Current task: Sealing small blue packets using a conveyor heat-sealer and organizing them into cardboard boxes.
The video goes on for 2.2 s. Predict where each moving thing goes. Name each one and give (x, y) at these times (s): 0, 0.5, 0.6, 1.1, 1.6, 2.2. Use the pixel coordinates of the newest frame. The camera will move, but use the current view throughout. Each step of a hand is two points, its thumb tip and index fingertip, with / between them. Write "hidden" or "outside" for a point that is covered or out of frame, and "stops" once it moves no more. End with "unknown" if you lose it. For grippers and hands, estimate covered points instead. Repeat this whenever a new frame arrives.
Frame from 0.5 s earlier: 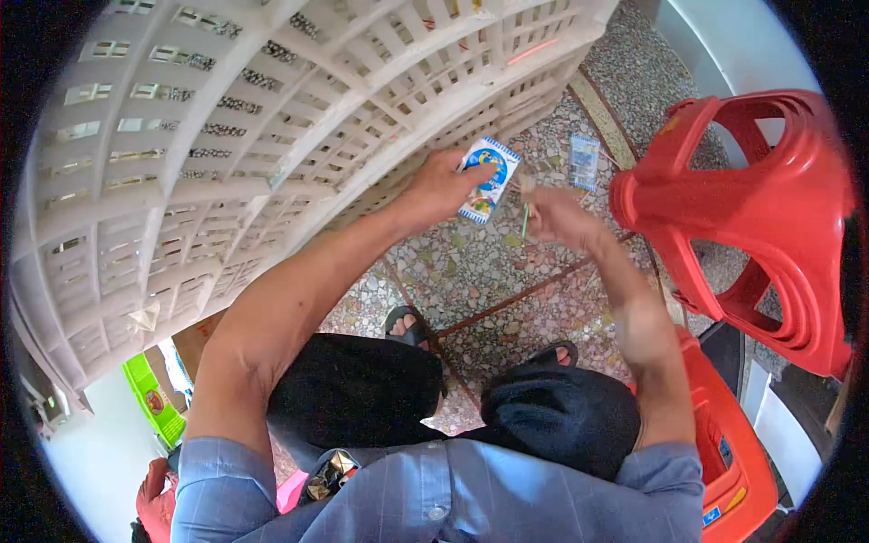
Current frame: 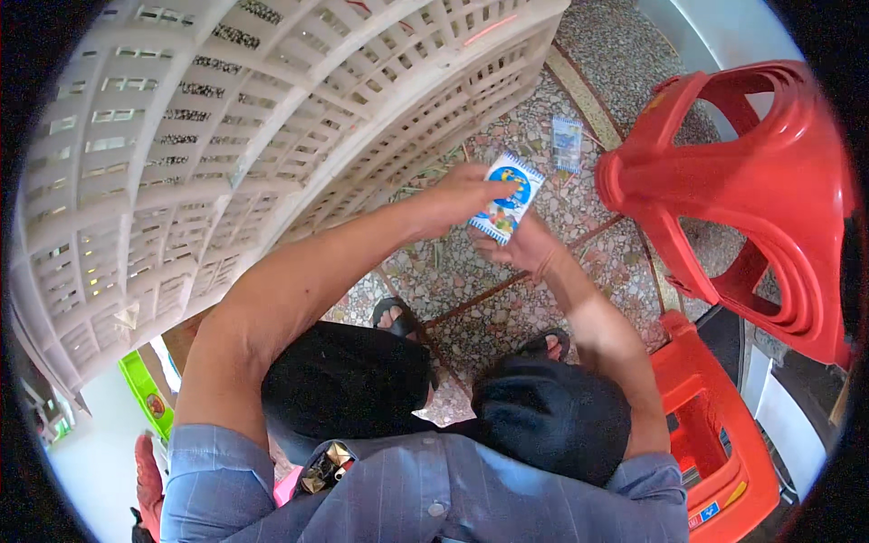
blue and white snack packet: (506, 198) (470, 144) (470, 142) stops
left hand: (516, 187)/(518, 194) (477, 133)/(479, 141) (477, 130)/(479, 139) (482, 124)/(488, 138) (487, 125)/(489, 136) (478, 124)/(482, 134)
right hand: (486, 199)/(479, 220) (524, 218)/(525, 204) (519, 229)/(523, 216) (504, 182)/(509, 159) (484, 191)/(485, 181) (531, 172)/(516, 180)

